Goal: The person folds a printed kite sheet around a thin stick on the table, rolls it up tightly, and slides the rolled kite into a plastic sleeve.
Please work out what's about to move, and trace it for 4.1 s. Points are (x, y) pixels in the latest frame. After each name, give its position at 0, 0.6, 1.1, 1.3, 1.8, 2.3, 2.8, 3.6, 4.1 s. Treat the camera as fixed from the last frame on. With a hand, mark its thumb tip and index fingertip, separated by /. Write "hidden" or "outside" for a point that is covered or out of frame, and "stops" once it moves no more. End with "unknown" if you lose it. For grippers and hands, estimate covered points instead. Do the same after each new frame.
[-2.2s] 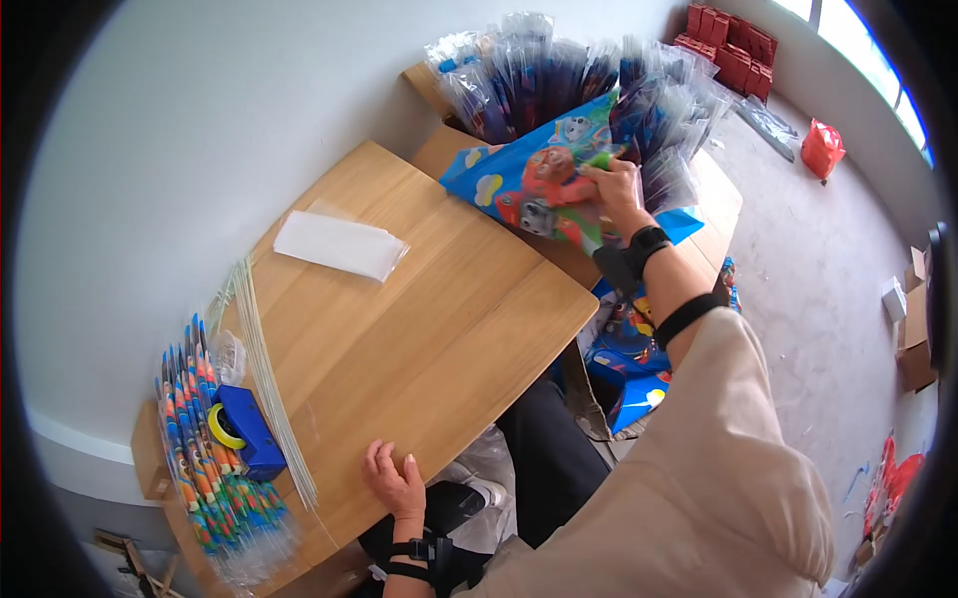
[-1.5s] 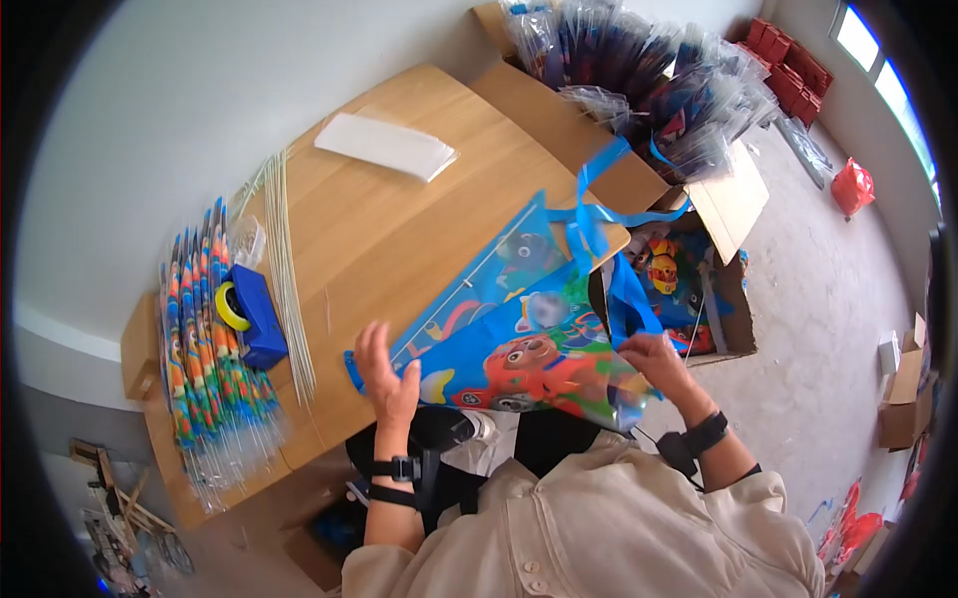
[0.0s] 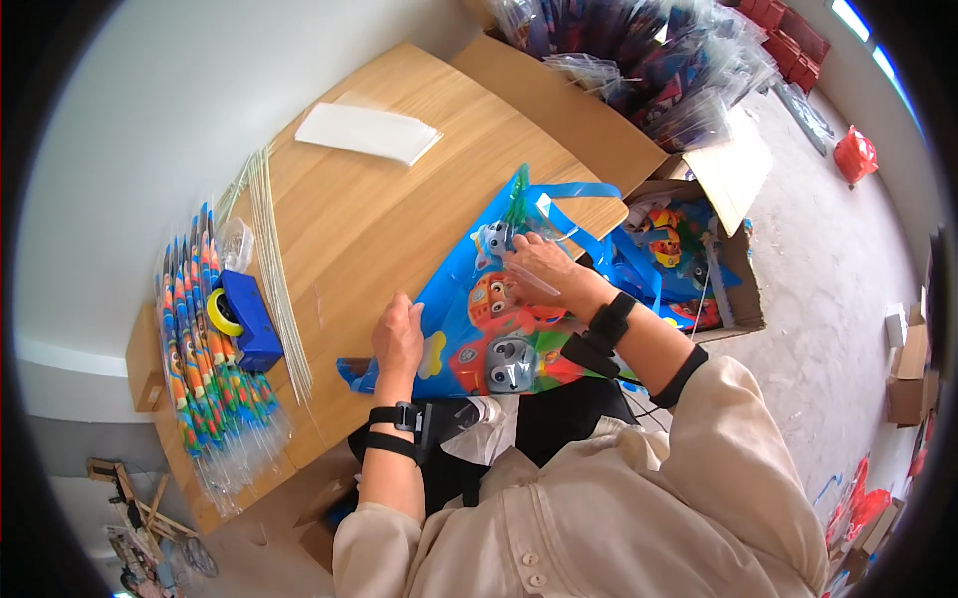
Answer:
blue cartoon-printed kite with ribbon tails: (486, 321) (450, 229) (406, 193) (418, 199) (412, 263) (413, 269) (405, 262) (409, 251) (393, 271)
left hand: (417, 306)/(407, 313) (343, 328)/(332, 340) (220, 298)/(224, 313) (252, 279)/(255, 299) (325, 290)/(317, 301) (334, 294)/(322, 288) (328, 284)/(323, 288) (331, 262)/(321, 267) (436, 376)/(413, 339)
right hand: (512, 292)/(513, 272) (454, 369)/(437, 355) (614, 219)/(590, 172) (639, 192)/(632, 199) (747, 188)/(757, 167) (499, 326)/(483, 291) (484, 335)/(463, 287) (484, 333)/(464, 283) (485, 341)/(456, 284)

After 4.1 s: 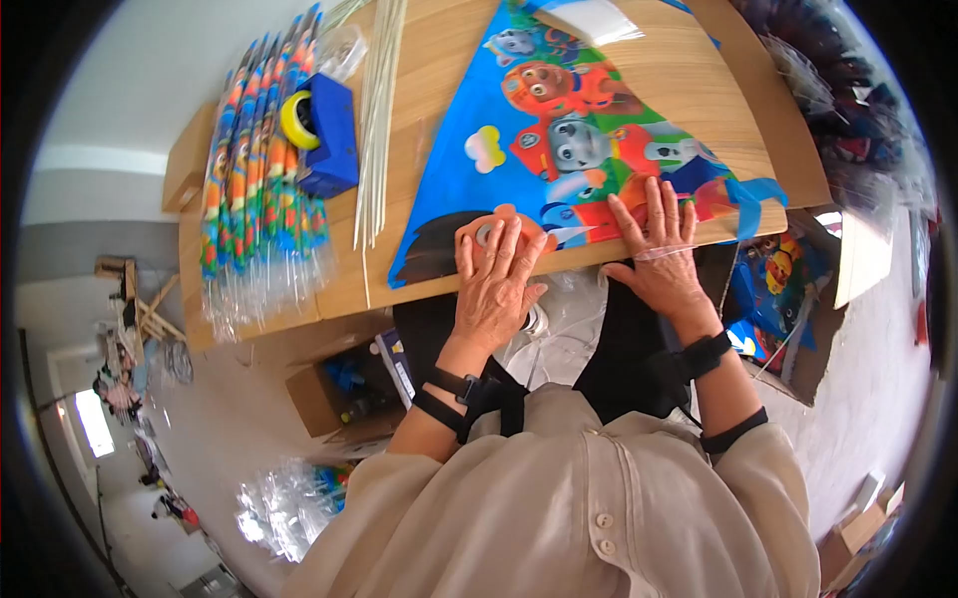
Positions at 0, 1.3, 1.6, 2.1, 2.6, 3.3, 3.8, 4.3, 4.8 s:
blue cartoon-printed kite with ribbon tails: (561, 147) (586, 143) (593, 142) (616, 136) (648, 134) (612, 147) (606, 146) (586, 147) (562, 153)
left hand: (539, 283)/(537, 231) (460, 304)/(433, 263) (450, 291)/(430, 261) (751, 212)/(747, 170) (651, 259)/(650, 238) (625, 185)/(621, 152) (684, 209)/(675, 209) (635, 223)/(631, 213) (453, 248)/(452, 242)
right hand: (608, 270)/(614, 196) (671, 246)/(693, 192) (679, 268)/(702, 211) (678, 272)/(694, 225) (678, 268)/(700, 218) (678, 266)/(691, 215) (685, 267)/(697, 221) (690, 231)/(716, 187) (692, 230)/(714, 184)

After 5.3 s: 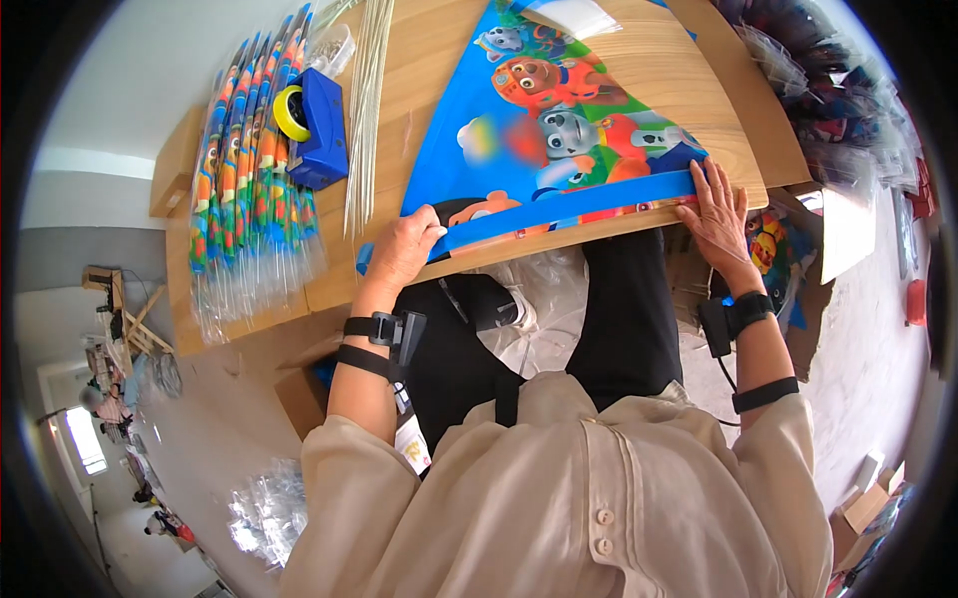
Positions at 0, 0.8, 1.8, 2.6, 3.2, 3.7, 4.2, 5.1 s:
blue cartoon-printed kite with ribbon tails: (554, 138) (549, 138) (554, 139) (562, 141) (553, 140) (561, 132) (569, 132) (582, 128)
left hand: (442, 228)/(431, 230) (438, 233)/(426, 231) (375, 258)/(376, 240) (550, 159)/(566, 142) (461, 244)/(456, 241) (469, 232)/(450, 235) (479, 223)/(456, 236) (722, 168)/(712, 144)
right hand: (679, 208)/(696, 163) (477, 296)/(480, 226) unknown

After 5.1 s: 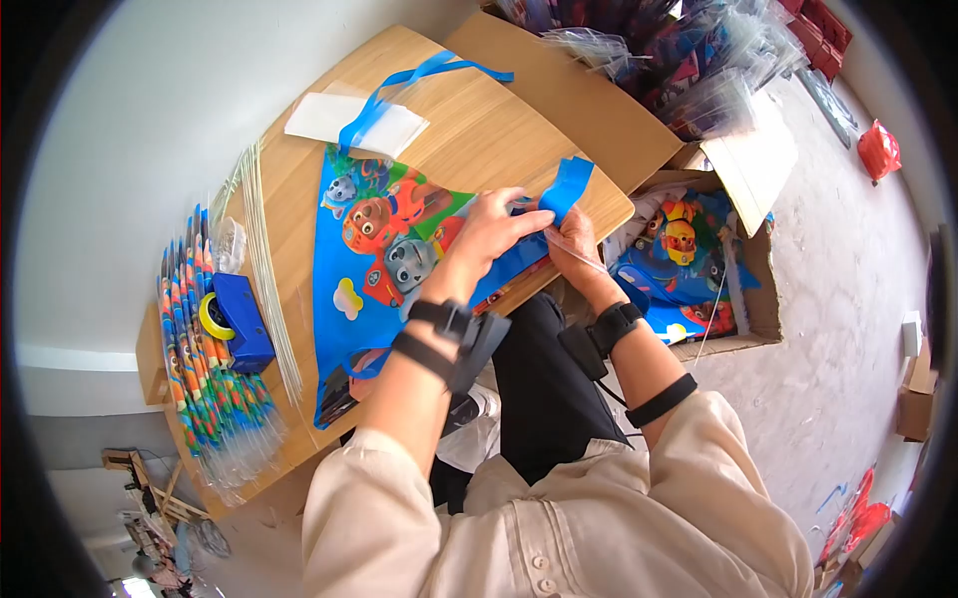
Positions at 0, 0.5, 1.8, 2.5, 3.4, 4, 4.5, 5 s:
left hand: (543, 221)/(531, 198) (481, 252)/(488, 234) (383, 365)/(380, 359) (383, 375)/(379, 361) (393, 364)/(384, 341) (385, 348)/(375, 328) (371, 338)/(371, 331) (383, 322)/(368, 296)
right hand: (534, 218)/(530, 213) (536, 241)/(525, 217) (532, 253)/(505, 229) (529, 269)/(492, 247) (520, 268)/(501, 249) (511, 247)/(510, 242) (492, 239)/(510, 227) (496, 243)/(499, 214)

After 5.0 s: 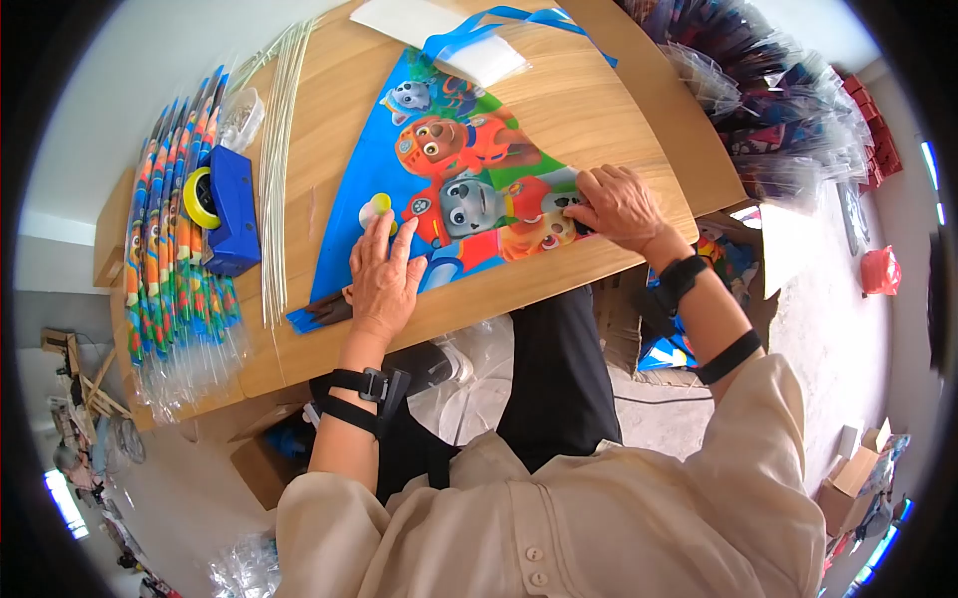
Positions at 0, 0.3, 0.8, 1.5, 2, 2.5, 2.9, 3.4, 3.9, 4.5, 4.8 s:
thin pale stick: hidden hidden hidden hidden (231, 222) (440, 275) (453, 277) (480, 251) (433, 273) (430, 273) (436, 264)
left hand: (419, 259)/(412, 224) (418, 251)/(398, 210) (419, 250)/(391, 210) (271, 239)/(269, 239) (228, 263)/(227, 261) (319, 309)/(324, 306) (314, 320)/(318, 316) (316, 317)/(322, 313) (310, 323)/(315, 316) (308, 321)/(311, 314) (205, 282)/(201, 269)
right hand: (572, 217)/(584, 190) (592, 189)/(601, 150) (489, 275)/(477, 233) unknown

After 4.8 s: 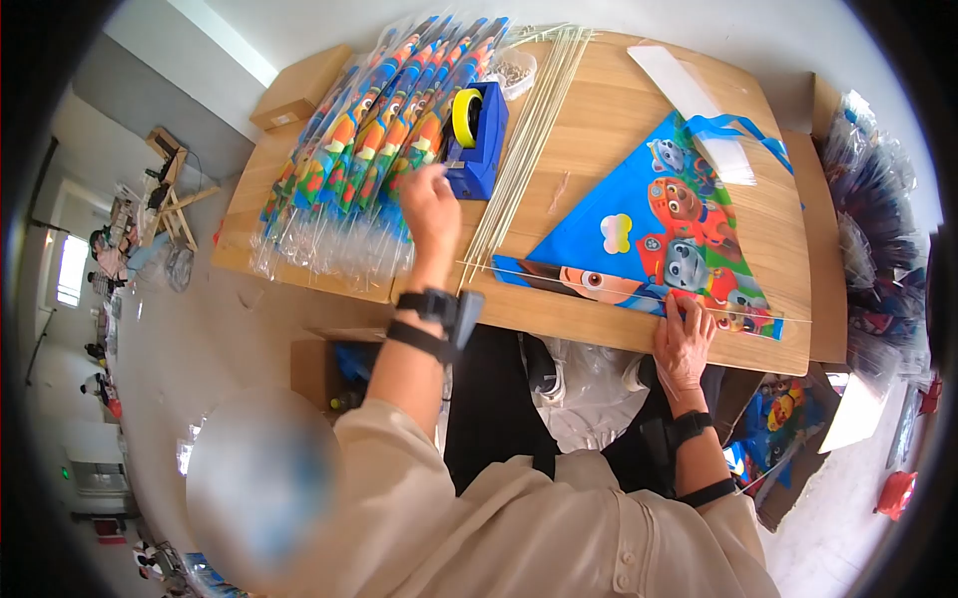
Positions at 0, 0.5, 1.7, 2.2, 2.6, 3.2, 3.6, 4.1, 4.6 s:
blue cartoon-printed kite with ribbon tails: (671, 239) (671, 239) (671, 239) (670, 243) (665, 239) (659, 248) (671, 267) stops
thin pale stick: (647, 293) (648, 295) (656, 296) (659, 295) (679, 294) (683, 304) (693, 312) (702, 302) (697, 301)
left hand: (444, 183)/(448, 171) (452, 157)/(447, 147) (639, 273)/(634, 264) (648, 286)/(642, 276) (575, 245)/(549, 215) (558, 253)/(557, 245) (559, 264)/(559, 266) stops
right hand: (665, 323)/(671, 294) (666, 323)/(673, 294) (669, 323)/(677, 297) (664, 326)/(671, 299) (670, 324)/(676, 302) (673, 318)/(678, 310) (678, 322)/(680, 313) (703, 312)/(720, 288) (712, 313)/(730, 297)

